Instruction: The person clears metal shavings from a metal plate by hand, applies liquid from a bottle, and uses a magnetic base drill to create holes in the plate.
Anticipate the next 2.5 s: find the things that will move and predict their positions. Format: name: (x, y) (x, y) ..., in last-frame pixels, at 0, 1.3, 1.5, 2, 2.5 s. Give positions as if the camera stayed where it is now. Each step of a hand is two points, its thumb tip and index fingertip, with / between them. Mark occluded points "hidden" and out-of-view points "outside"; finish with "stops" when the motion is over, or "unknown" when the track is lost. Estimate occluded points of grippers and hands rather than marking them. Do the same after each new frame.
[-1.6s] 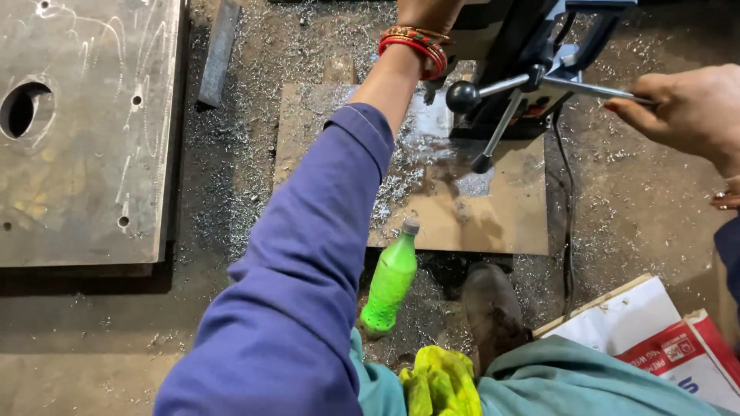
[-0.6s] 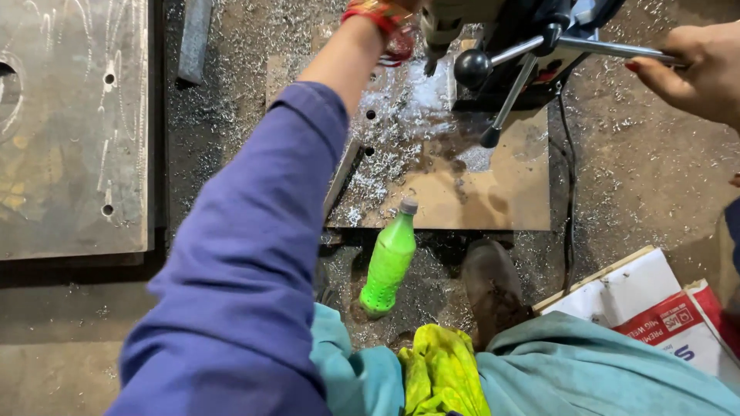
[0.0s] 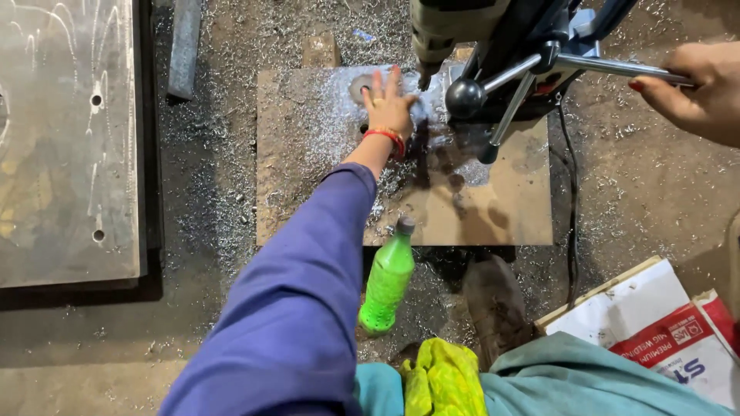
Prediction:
left hand: (397, 110)/(416, 89) (395, 93)/(414, 66) (392, 90)/(410, 66) outside outside
right hand: (639, 90)/(668, 102) (637, 91)/(658, 94) (637, 91)/(660, 89) (632, 86)/(665, 79) (646, 52)/(676, 42)

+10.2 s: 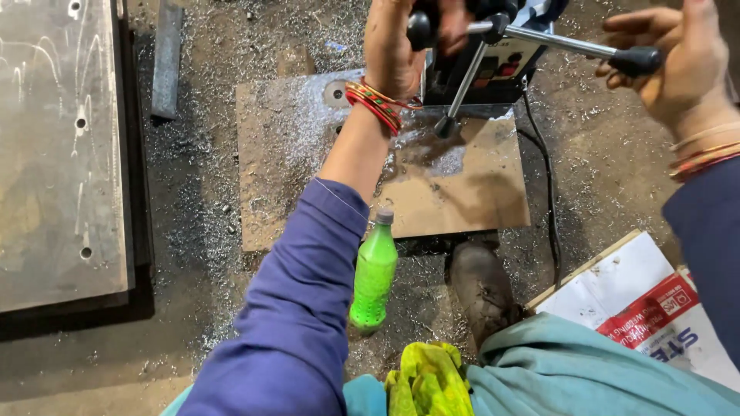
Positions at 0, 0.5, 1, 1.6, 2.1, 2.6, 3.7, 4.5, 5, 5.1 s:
magnetic base drill with three-spoke feed handle: (481, 40) (495, 25) (491, 27) (487, 33) (490, 30) (481, 39) (474, 43) (497, 89) (476, 48) (476, 48)
left hand: outside/(440, 2) outside outside outside outside outside/(439, 8) (397, 26)/(410, 20) (469, 18)/(452, 31) (436, 34)/(410, 38) (422, 37)/(396, 45)
right hand: (619, 31)/(601, 31) (546, 122)/(555, 114) (515, 78)/(541, 13) (520, 70)/(535, 19) (498, 72)/(543, 6) (497, 103)/(538, 45) (561, 30)/(601, 18) (541, 82)/(555, 79) (574, 49)/(607, 57) (579, 44)/(604, 43)

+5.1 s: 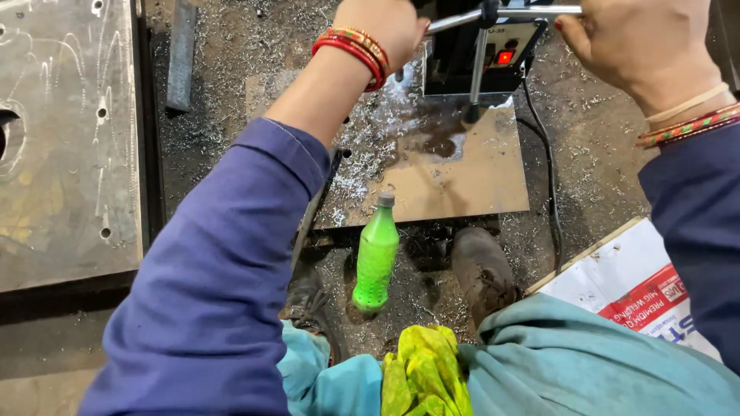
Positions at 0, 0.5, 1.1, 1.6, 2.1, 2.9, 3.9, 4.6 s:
magnetic base drill with three-spoke feed handle: (475, 35) (472, 33) (470, 30) (471, 30) (471, 31) (507, 64) (479, 33) (480, 29)
left hand: (422, 26)/(397, 35) (434, 34)/(402, 47) (435, 28)/(405, 42) (434, 26)/(407, 43) (433, 25)/(407, 41) outside/(466, 0) (440, 49)/(403, 52) (440, 29)/(418, 55)
right hand: (575, 25)/(601, 24) (563, 6)/(584, 6) (566, 3)/(586, 6) (568, 5)/(586, 6) (568, 4)/(587, 7) (558, 37)/(551, 81) outside/(636, 15) outside/(666, 5)

